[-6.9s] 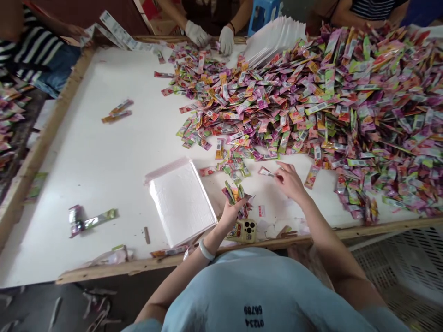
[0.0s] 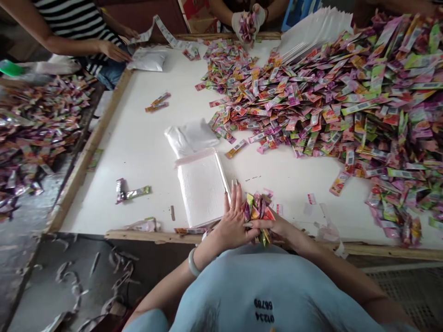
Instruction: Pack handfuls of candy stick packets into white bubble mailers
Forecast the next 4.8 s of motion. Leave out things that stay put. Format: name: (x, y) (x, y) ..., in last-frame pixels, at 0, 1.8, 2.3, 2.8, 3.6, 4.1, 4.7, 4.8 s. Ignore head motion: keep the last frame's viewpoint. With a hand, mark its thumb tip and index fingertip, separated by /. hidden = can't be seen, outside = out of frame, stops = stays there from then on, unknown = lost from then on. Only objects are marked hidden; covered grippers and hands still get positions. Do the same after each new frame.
bunch of colorful candy stick packets: (259, 212) (281, 189) (276, 181) (265, 180) (262, 174) (261, 178) (260, 182) (261, 183)
white bubble mailer: (203, 188) (257, 224) (258, 225) (263, 214) (270, 214) (272, 216) (274, 218) (274, 218)
left hand: (259, 230)/(257, 200) (263, 177)/(269, 176) (260, 177)/(268, 184) (248, 173)/(259, 164) (265, 179)/(254, 160) unknown

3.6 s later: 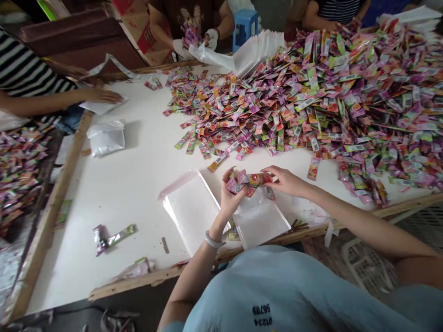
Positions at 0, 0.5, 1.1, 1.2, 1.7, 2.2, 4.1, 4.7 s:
bunch of colorful candy stick packets: (245, 182) (245, 185) (244, 190) (245, 191) (250, 191) (243, 172) hidden (261, 170)
white bubble mailer: (260, 218) (261, 219) (262, 220) (263, 220) (262, 220) (256, 210) (250, 178) (247, 176)
right hand: (264, 186)/(259, 174) (277, 167)/(274, 160) (259, 187)/(250, 183) (261, 188)/(255, 186) (263, 187)/(260, 181) (274, 161)/(278, 176) (253, 169)/(264, 171) (357, 151)/(335, 159)

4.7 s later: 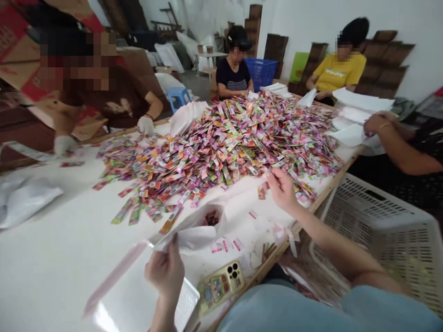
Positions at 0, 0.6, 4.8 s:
white bubble mailer: (197, 231) (220, 257) hidden
left hand: (174, 238)/(171, 256) (190, 236)/(191, 235) (211, 232)/(207, 212)
right hand: (265, 179)/(259, 187) (223, 233)/(221, 227) (246, 205)/(240, 187)

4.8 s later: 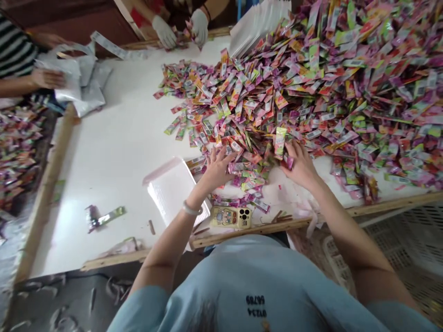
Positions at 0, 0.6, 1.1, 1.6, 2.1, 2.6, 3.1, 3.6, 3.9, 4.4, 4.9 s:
bunch of purple, green and red candy stick packets: hidden hidden (236, 175) (236, 181) (240, 178) (249, 173) (243, 175) (228, 227) (219, 218) (221, 210) (214, 210)
left hand: (236, 172)/(238, 153) (230, 184)/(232, 179) (242, 190)/(242, 179) (248, 185)/(243, 180) (246, 178)/(250, 186) (259, 179)/(257, 169) (250, 175)/(248, 174) (236, 221)/(235, 218) (230, 213)/(228, 214) (230, 207)/(230, 206) (224, 208)/(223, 207)
right hand: (280, 164)/(283, 143) (274, 199)/(274, 193) (269, 189)/(261, 183) (270, 181)/(270, 175) (268, 189)/(264, 184) (261, 190)/(264, 194) (258, 185)/(255, 182) (257, 193)/(253, 185) (255, 193)/(248, 180) (247, 178)/(247, 175) (258, 191)/(255, 187)

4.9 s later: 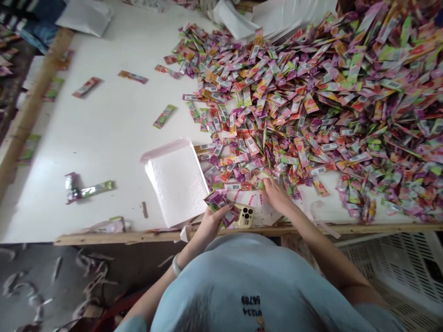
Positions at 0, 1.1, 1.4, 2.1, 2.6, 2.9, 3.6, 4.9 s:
bunch of purple, green and red candy stick packets: (221, 205) (201, 209) (200, 209) (212, 214) (236, 195) (246, 183) hidden (251, 205)
left hand: (233, 205)/(230, 203) (213, 207)/(212, 204) (213, 206)/(211, 205) (220, 217)/(212, 207) (249, 209)/(237, 196) (256, 192)/(252, 189) unknown
right hand: (263, 190)/(260, 186) (234, 192)/(236, 185) (227, 192)/(231, 187) (248, 195)/(256, 184) (249, 194)/(237, 183) unknown

